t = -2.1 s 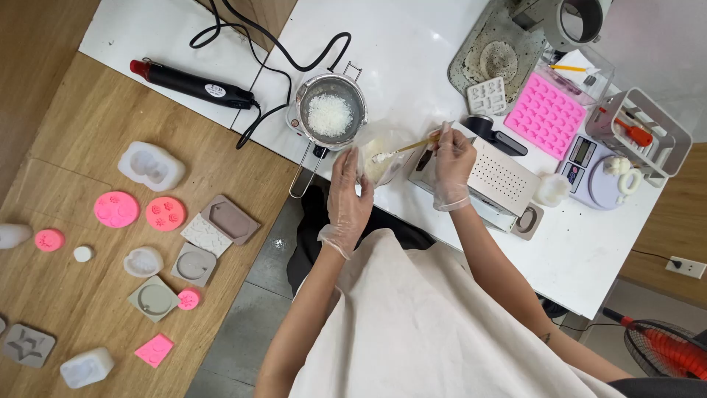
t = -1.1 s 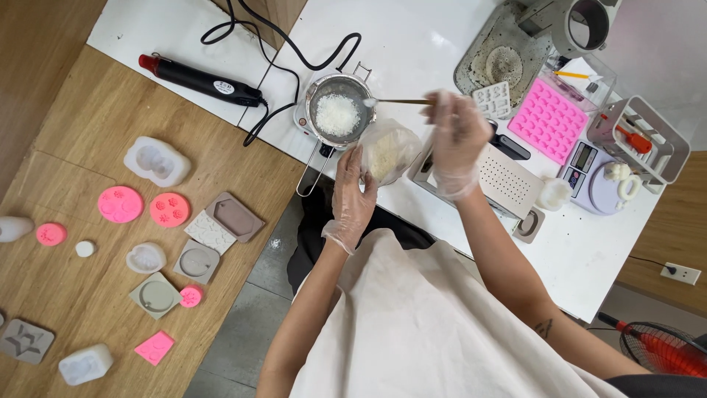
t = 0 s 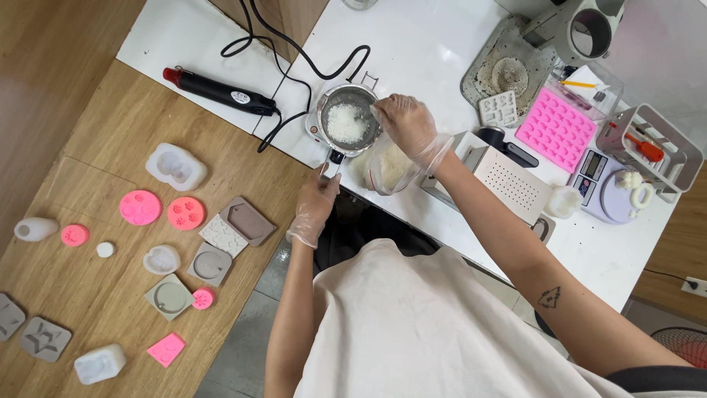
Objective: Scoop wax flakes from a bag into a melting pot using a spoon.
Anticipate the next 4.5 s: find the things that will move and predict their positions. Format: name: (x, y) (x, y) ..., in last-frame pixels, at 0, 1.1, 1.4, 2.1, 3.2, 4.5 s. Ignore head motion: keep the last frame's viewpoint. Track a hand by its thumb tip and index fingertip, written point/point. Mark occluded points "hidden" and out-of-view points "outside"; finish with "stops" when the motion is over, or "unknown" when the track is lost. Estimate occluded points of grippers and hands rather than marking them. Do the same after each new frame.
gold long-handled spoon: (369, 113) (362, 118) (357, 112) (347, 112) (356, 107) (373, 105)
left hand: (338, 177)/(326, 166) (335, 174)/(322, 151) stops
right hand: (375, 109)/(378, 107) (368, 120)/(369, 118) (359, 107)/(358, 105) (351, 110)/(352, 112) (368, 104)/(369, 105) (377, 99)/(373, 101)

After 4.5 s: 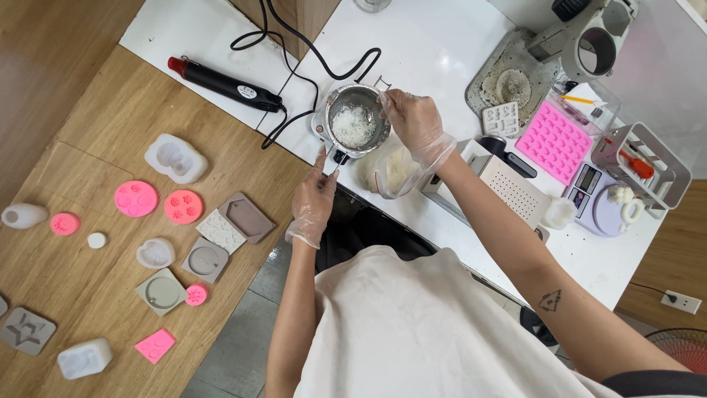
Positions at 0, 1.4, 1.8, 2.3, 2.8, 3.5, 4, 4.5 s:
gold long-handled spoon: (380, 107) (375, 122) (376, 123) (367, 117) (361, 115) (360, 124) (368, 131) (363, 124)
right hand: (385, 101)/(380, 103) (382, 125)/(380, 123) (384, 123)/(383, 122) (374, 120)/(372, 119) (364, 116)/(368, 121) (364, 117)/(365, 120) (374, 123)/(376, 130) (367, 125)/(369, 120)

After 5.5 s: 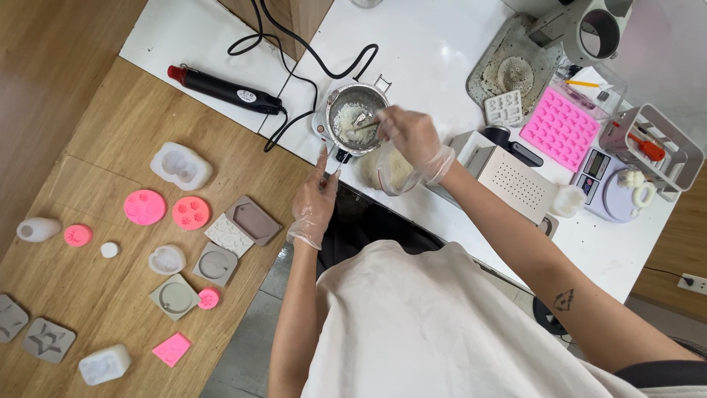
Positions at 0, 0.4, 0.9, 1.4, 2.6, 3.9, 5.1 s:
gold long-handled spoon: (371, 124) (380, 106) (378, 105) (362, 118) (384, 114) (379, 123) (379, 125)
right hand: (378, 116)/(378, 121) (384, 94)/(378, 103) (382, 101)/(381, 102) (373, 116)/(371, 116) (388, 114)/(390, 119) (385, 115)/(383, 121) (384, 120)/(387, 122)

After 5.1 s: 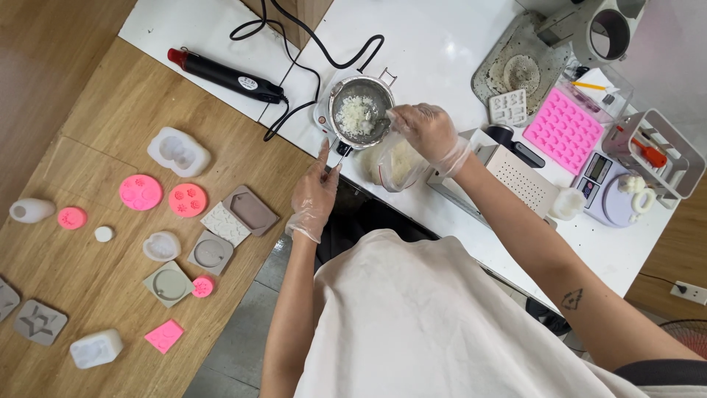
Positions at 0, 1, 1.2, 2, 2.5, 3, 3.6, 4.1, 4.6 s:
gold long-handled spoon: (384, 118) (372, 111) (364, 129) (365, 118) (384, 102) (413, 115) (410, 117) (413, 105) (417, 115)
steel melting pot with wire handle: (360, 111) (363, 114) (363, 115) (362, 114) (360, 118) (369, 116) (378, 117) stops
right hand: (390, 114)/(393, 116) (381, 111)/(381, 113) (374, 131)/(370, 128) (366, 119)/(366, 119) (387, 106)/(386, 106) (424, 117)/(427, 111) (431, 112)/(441, 117) stops

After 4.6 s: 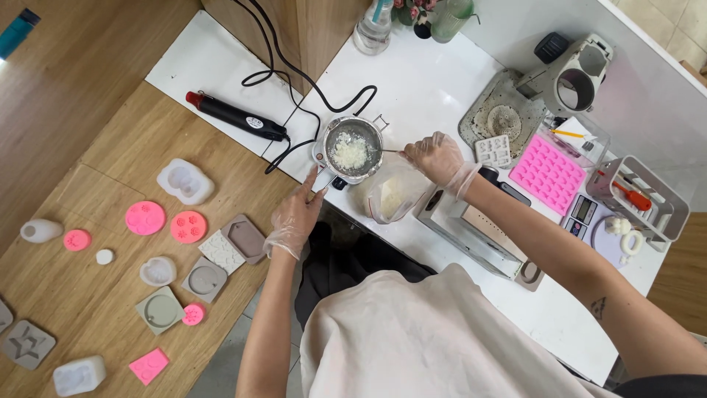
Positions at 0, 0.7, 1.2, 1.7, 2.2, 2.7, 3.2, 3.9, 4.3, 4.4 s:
gold long-handled spoon: (392, 151) (391, 150) (400, 164) (411, 196) (402, 183) (395, 190) (402, 194) (374, 132) (406, 156) (410, 170)
left hand: (326, 193)/(319, 169) (325, 190)/(317, 169) (327, 193)/(311, 165) (389, 217)/(387, 206) (373, 219)/(370, 192) (369, 219)/(364, 193) (372, 215)/(374, 189) (359, 215)/(360, 184) (357, 207)/(360, 181) (358, 206)/(359, 180)
right hand: (407, 148)/(416, 154) (400, 150)/(408, 155) (418, 167)/(419, 168) (427, 205)/(426, 199) (414, 184)/(405, 183) (408, 184)/(401, 191) (422, 177)/(411, 186) (389, 124)/(378, 127) (440, 144)/(423, 151) (447, 156)/(430, 165)

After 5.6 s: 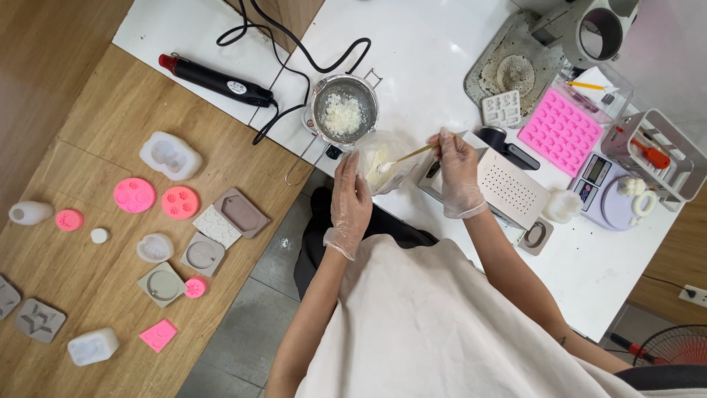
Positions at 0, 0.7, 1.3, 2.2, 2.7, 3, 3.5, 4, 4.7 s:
gold long-handled spoon: (411, 155) (379, 119) (390, 159) (409, 153) (392, 95) (380, 104) (391, 153) (392, 159) (403, 142)
left hand: (360, 174)/(358, 148) (362, 176)/(361, 149) (369, 175)/(366, 147) (357, 170)/(354, 142) (357, 169)/(356, 142) (357, 171)/(355, 143) (366, 180)/(366, 149) (375, 185)/(379, 156) (350, 170)/(348, 142)
right hand: (443, 130)/(429, 143) (388, 111)/(385, 114) (406, 150)/(398, 157) (440, 132)/(426, 142) (418, 79)/(403, 88) (388, 103)/(389, 116) (402, 153)/(399, 155) (403, 145)/(394, 156) (431, 116)/(417, 130)

